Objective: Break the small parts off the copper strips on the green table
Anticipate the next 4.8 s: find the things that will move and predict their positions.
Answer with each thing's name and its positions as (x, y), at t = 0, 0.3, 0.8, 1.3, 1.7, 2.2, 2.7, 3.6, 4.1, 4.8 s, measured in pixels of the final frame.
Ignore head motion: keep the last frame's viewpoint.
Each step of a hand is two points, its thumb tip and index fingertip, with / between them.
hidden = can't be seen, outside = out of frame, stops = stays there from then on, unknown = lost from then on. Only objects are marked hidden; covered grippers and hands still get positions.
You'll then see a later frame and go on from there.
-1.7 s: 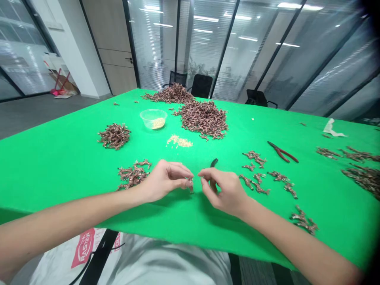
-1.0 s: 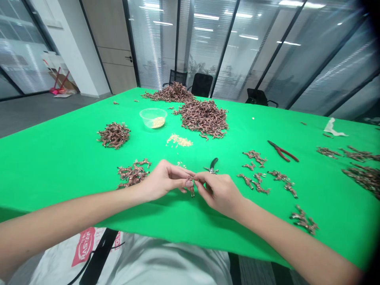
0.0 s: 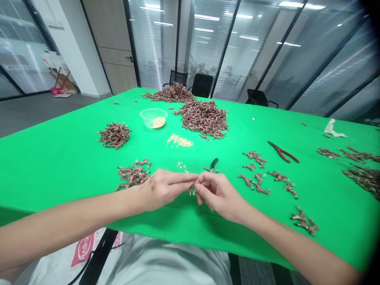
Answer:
bent copper strip: (193, 191) (194, 196) (193, 185) (193, 186) (193, 185) (194, 194) (190, 185) (193, 183) (192, 182) (191, 180)
left hand: (186, 190)/(199, 186) (188, 194)/(200, 192) (195, 185)/(199, 184) (197, 186)/(199, 186) (196, 186)/(199, 186) (189, 192)/(200, 190) (195, 182)/(197, 181) (196, 191)/(196, 183) (197, 195)/(195, 182) (195, 190)/(193, 181)
right hand: (193, 188)/(197, 193) (194, 193)/(199, 201) (197, 181)/(197, 185) (199, 184)/(196, 183) (197, 184)/(195, 187) (195, 192)/(202, 199) (200, 182)/(197, 182) (195, 185)/(196, 189) (194, 182)/(195, 186) (199, 181)/(196, 180)

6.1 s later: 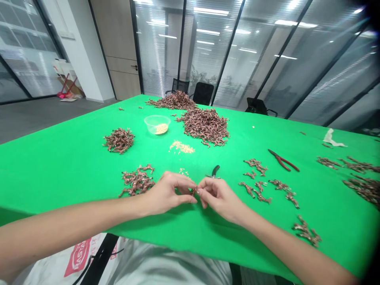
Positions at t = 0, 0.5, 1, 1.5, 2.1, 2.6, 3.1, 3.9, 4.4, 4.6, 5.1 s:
right hand: (195, 192)/(199, 196) (195, 187)/(198, 195) (201, 186)/(199, 185) (200, 188)/(197, 187) (198, 195)/(201, 200) (200, 188)/(197, 185) (198, 187)/(195, 187) (198, 187)/(196, 188) (196, 190)/(201, 197) (196, 186)/(198, 192) (199, 188)/(196, 186)

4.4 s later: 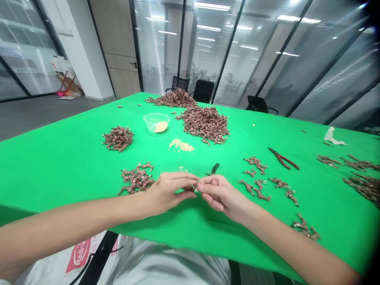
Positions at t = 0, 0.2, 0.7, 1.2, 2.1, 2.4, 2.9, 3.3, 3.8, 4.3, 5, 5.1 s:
bent copper strip: (194, 188) (194, 185) (192, 184) (193, 185) (194, 195) (192, 198) (193, 190) (193, 189) (194, 188) (194, 192) (195, 183) (195, 183)
left hand: (196, 196)/(202, 189) (197, 195)/(200, 186) (198, 196)/(196, 187) (198, 196)/(196, 188) (194, 195)/(204, 192) (194, 194)/(201, 195) (196, 191)/(198, 187) (196, 192)/(199, 187) (195, 190)/(200, 188) (193, 192)/(200, 188) (198, 195)/(201, 178) (198, 192)/(200, 180)
right hand: (196, 187)/(201, 195) (196, 184)/(197, 190) (199, 186)/(195, 184) (199, 187)/(196, 187) (198, 195)/(202, 199) (196, 197)/(200, 203) (201, 188)/(198, 186) (201, 189)/(196, 188) (199, 187)/(196, 189) (195, 189)/(198, 193) (205, 189)/(198, 187) (205, 188)/(198, 188)

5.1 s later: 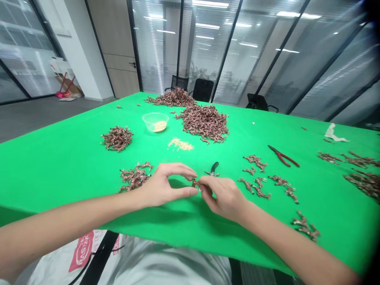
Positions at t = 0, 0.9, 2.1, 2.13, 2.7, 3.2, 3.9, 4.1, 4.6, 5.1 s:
bent copper strip: (194, 181) (194, 181) (192, 182) (192, 182) (193, 196) (191, 183) (193, 187) stops
left hand: (197, 191)/(198, 178) (196, 194)/(198, 177) (195, 194)/(196, 178) (195, 194)/(196, 178) (191, 199)/(203, 189) (194, 196)/(195, 180) (197, 200)/(195, 184) stops
right hand: (203, 187)/(197, 186) (200, 188)/(196, 190) (200, 187)/(195, 187) (200, 187)/(195, 187) (192, 198)/(199, 205) (199, 186)/(197, 186) (201, 190)/(197, 192) (200, 191)/(197, 192) (200, 193)/(200, 200) (196, 191)/(199, 199)

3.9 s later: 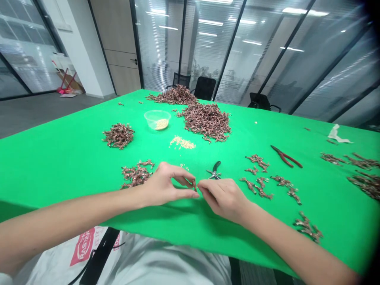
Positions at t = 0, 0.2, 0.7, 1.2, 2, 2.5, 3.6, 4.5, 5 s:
bent copper strip: (195, 186) (194, 186) (195, 187) (196, 188) (194, 183) (196, 185) (201, 182) (196, 184) (194, 176)
left hand: (199, 199)/(197, 183) (200, 198)/(197, 184) (199, 200)/(197, 186) (197, 198)/(197, 184) (195, 191)/(196, 182) (195, 192)/(198, 183) (197, 192)/(199, 187) (199, 195)/(199, 190) (198, 190)/(197, 187)
right hand: (203, 189)/(199, 191) (202, 190)/(199, 191) (202, 193)/(201, 199) (198, 190)/(201, 198) (199, 188)/(197, 192) (197, 187)/(200, 193) (195, 191)/(198, 194) (198, 192)/(201, 198) (203, 186)/(199, 185)

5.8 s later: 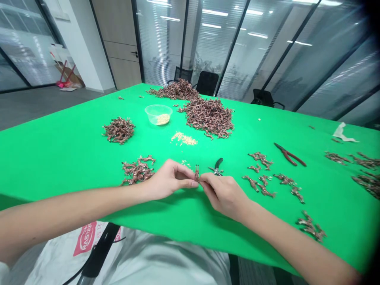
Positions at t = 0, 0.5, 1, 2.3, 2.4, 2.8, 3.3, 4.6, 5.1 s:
bent copper strip: (197, 174) (197, 174) (199, 179) (192, 164) (192, 164) (192, 165) (192, 166) (191, 161) (194, 161)
black-handled pliers: (217, 169) (217, 169) (217, 169) (217, 169) (217, 169) (217, 169) (217, 171) (203, 170) (207, 173)
left hand: (199, 187)/(199, 184) (200, 187)/(199, 185) (199, 187)/(201, 188) (197, 175)/(192, 173) (196, 175)/(192, 172) (196, 177)/(192, 174) (196, 177)/(192, 175) (197, 171)/(194, 169) (197, 171)/(198, 169)
right hand: (203, 183)/(198, 184) (201, 185)/(201, 189) (197, 187)/(201, 191) (209, 188)/(214, 158) (214, 191)/(215, 159) (224, 197)/(218, 155) (225, 190)/(219, 157) (212, 174)/(206, 182) (210, 177)/(209, 185)

